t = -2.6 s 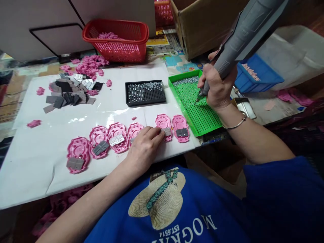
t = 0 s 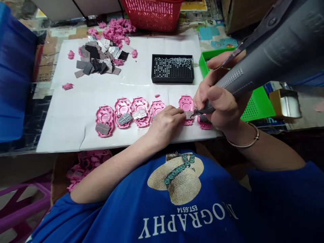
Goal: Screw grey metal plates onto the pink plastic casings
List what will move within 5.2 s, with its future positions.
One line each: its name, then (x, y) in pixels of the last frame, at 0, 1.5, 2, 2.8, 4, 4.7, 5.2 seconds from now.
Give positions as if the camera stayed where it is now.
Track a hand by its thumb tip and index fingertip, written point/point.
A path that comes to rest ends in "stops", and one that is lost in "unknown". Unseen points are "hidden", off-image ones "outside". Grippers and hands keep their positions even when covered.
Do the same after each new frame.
grey electric screwdriver: hidden (267, 59) (261, 61) (255, 64) outside (299, 33) (244, 57)
left hand: (185, 119)/(185, 120) (182, 116)/(188, 103) (182, 116)/(187, 103) (186, 116)/(185, 121) (186, 117)/(187, 119) (184, 119)/(188, 96) (184, 118)/(189, 96)

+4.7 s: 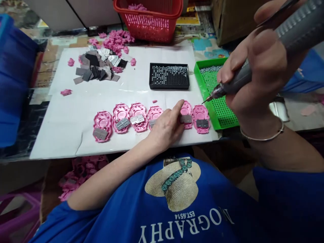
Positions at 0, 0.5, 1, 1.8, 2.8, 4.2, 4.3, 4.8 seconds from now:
grey electric screwdriver: (271, 54) (229, 71) (257, 45) (299, 4) (298, 7) (294, 16) (296, 15) (299, 12)
left hand: (181, 123)/(184, 102) (181, 122)/(185, 102) (180, 121)/(183, 100) (185, 129)/(189, 122) (183, 130)/(188, 122) (184, 136)/(190, 126) stops
right hand: (246, 39)/(256, 22) (186, 96)/(190, 75) unknown

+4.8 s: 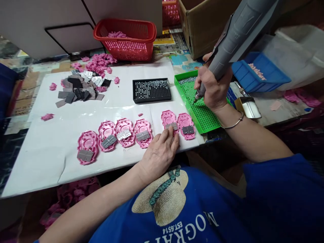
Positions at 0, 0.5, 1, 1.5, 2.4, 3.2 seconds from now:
grey electric screwdriver: (234, 41) (240, 36) (179, 90) (168, 95) (190, 93) (233, 41)
pink casing with grey plate: (143, 133) (143, 133) (143, 133) (143, 133) (142, 131) (156, 132)
left hand: (171, 144)/(177, 134) (172, 145)/(177, 134) (175, 147)/(177, 133) (177, 147)/(178, 133) (153, 145)/(157, 135) (154, 140)/(159, 135)
right hand: (198, 67)/(205, 61) (204, 61)/(211, 51) (157, 105)/(158, 87) (148, 105)/(150, 92) (180, 80)/(180, 65) (201, 62)/(206, 55)

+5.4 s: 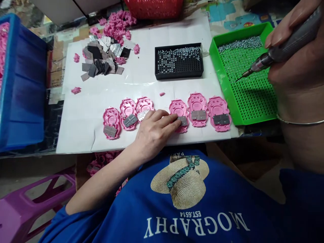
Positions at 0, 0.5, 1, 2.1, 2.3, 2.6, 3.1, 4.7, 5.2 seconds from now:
pink casing with grey plate: (179, 115) (176, 116) (169, 121) (163, 122) (163, 124) (173, 122) (192, 113) (168, 125) (160, 128)
left hand: (177, 126)/(181, 122) (177, 126)/(180, 122) (178, 127)/(179, 123) (180, 129)/(178, 126) (180, 128)/(179, 126) (178, 128)/(181, 124) (177, 127)/(185, 123) (173, 126)/(182, 112) (172, 125)/(181, 107)

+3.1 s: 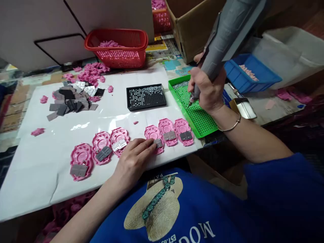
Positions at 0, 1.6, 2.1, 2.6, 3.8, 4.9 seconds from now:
grey electric screwdriver: (223, 42) hidden (149, 130) hidden (223, 41) (219, 39)
left hand: (151, 150)/(158, 145) (148, 151)/(153, 137) (147, 150)/(150, 134) (150, 149)/(152, 138) (151, 150)/(156, 147) (152, 150)/(157, 147)

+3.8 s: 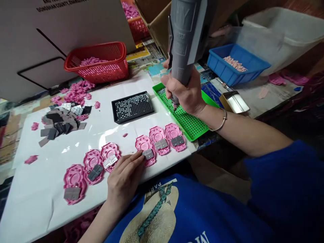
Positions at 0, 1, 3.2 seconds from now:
grey electric screwdriver: (184, 44) (183, 41) (102, 159)
pink casing with grey plate: (145, 150) (146, 150) (138, 157)
left hand: (143, 162)/(146, 158) (143, 163)/(147, 159) (139, 164)/(138, 151)
right hand: (159, 75)/(164, 68) (156, 82)/(162, 70) (90, 185)/(99, 160)

